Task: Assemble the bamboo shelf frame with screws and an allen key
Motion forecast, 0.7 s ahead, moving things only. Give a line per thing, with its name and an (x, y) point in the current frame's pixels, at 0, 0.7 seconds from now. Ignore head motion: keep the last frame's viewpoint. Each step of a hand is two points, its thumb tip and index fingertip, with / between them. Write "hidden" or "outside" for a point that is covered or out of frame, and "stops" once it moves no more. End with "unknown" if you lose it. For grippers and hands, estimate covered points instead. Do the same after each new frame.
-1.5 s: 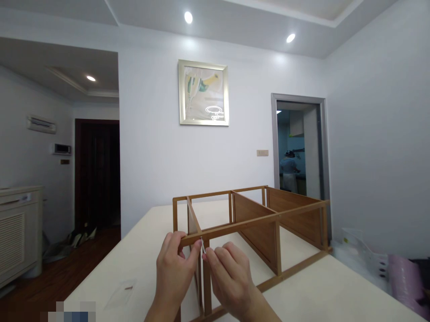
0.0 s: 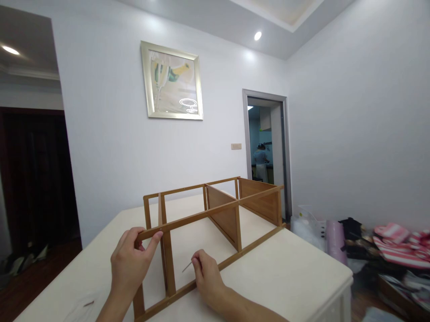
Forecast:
silver allen key: (189, 265) (242, 219)
left hand: (158, 231)/(147, 235) (147, 226)/(142, 232)
right hand: (196, 258)/(193, 264) (250, 218)/(246, 221)

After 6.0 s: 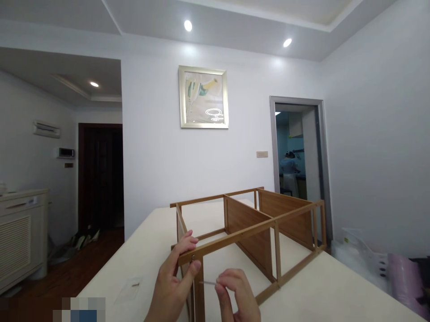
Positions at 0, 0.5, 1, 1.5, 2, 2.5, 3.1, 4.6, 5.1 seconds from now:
left hand: (196, 261)/(194, 248) (194, 257)/(193, 245) (192, 256)/(193, 245) (191, 256)/(192, 245) (192, 255)/(193, 244) (192, 256)/(193, 245) (191, 257)/(194, 245) (183, 257)/(189, 249) (188, 256)/(189, 249)

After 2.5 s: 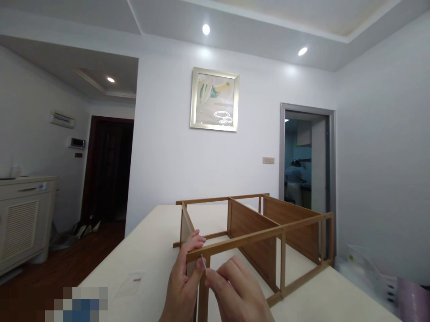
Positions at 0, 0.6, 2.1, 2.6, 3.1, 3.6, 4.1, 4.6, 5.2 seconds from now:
right hand: (216, 279)/(207, 280) (212, 294)/(201, 275) (211, 279)/(204, 278) (203, 277)/(201, 287) (205, 273)/(206, 287) (206, 275)/(202, 284) (203, 278)/(204, 289) (199, 287)/(200, 299) (204, 277)/(202, 289)

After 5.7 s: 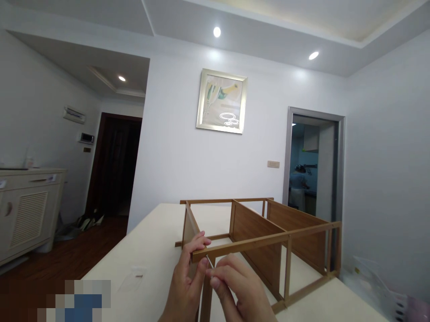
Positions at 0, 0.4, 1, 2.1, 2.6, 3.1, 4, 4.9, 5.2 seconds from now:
right hand: (217, 280)/(207, 282) (221, 272)/(211, 268) (217, 283)/(210, 273) (221, 281)/(221, 278) unknown

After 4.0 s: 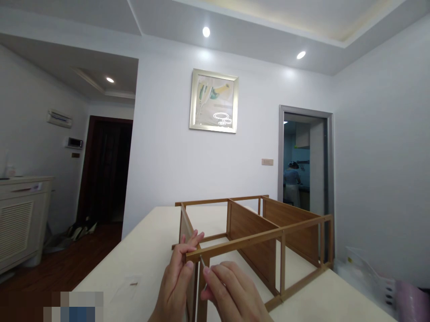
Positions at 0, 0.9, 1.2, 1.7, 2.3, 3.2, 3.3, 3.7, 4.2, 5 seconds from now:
bamboo shelf frame: (253, 250) (252, 249) (253, 248) (257, 250) (248, 246) (244, 252) (244, 252) (246, 255) (247, 259) (244, 259)
silver allen key: (204, 264) (203, 263) (204, 264) (204, 265) (195, 277) (260, 237) (260, 239) (263, 247) (264, 253) (264, 252)
left hand: (191, 259)/(196, 253) (190, 259)/(195, 252) (190, 258)/(194, 252) (191, 257)/(193, 249) (181, 246)/(185, 242) unknown
right hand: (212, 283)/(204, 273) (207, 274)/(205, 272) (211, 279)/(200, 275) (211, 290)/(201, 282) (210, 294)/(194, 291) (270, 240)/(265, 233) (270, 242)/(265, 236) (275, 252)/(270, 247) (275, 258)/(270, 254) (275, 258)/(272, 254)

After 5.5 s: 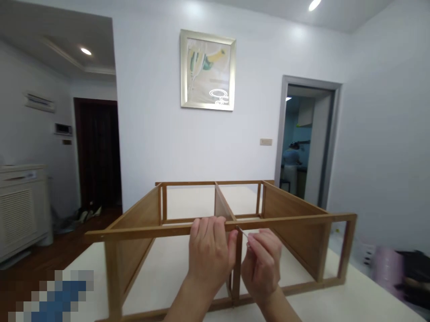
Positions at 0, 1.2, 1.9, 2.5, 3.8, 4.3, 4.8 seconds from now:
left hand: (231, 229)/(227, 224) (231, 230)/(228, 224) (233, 229)/(227, 224) (228, 229)/(235, 216) stops
right hand: (253, 245)/(248, 239) (240, 250)/(232, 246) (246, 249)/(237, 243) (245, 253)/(239, 242) (243, 249)/(239, 238) (244, 244)/(241, 250) (245, 246)/(236, 247)

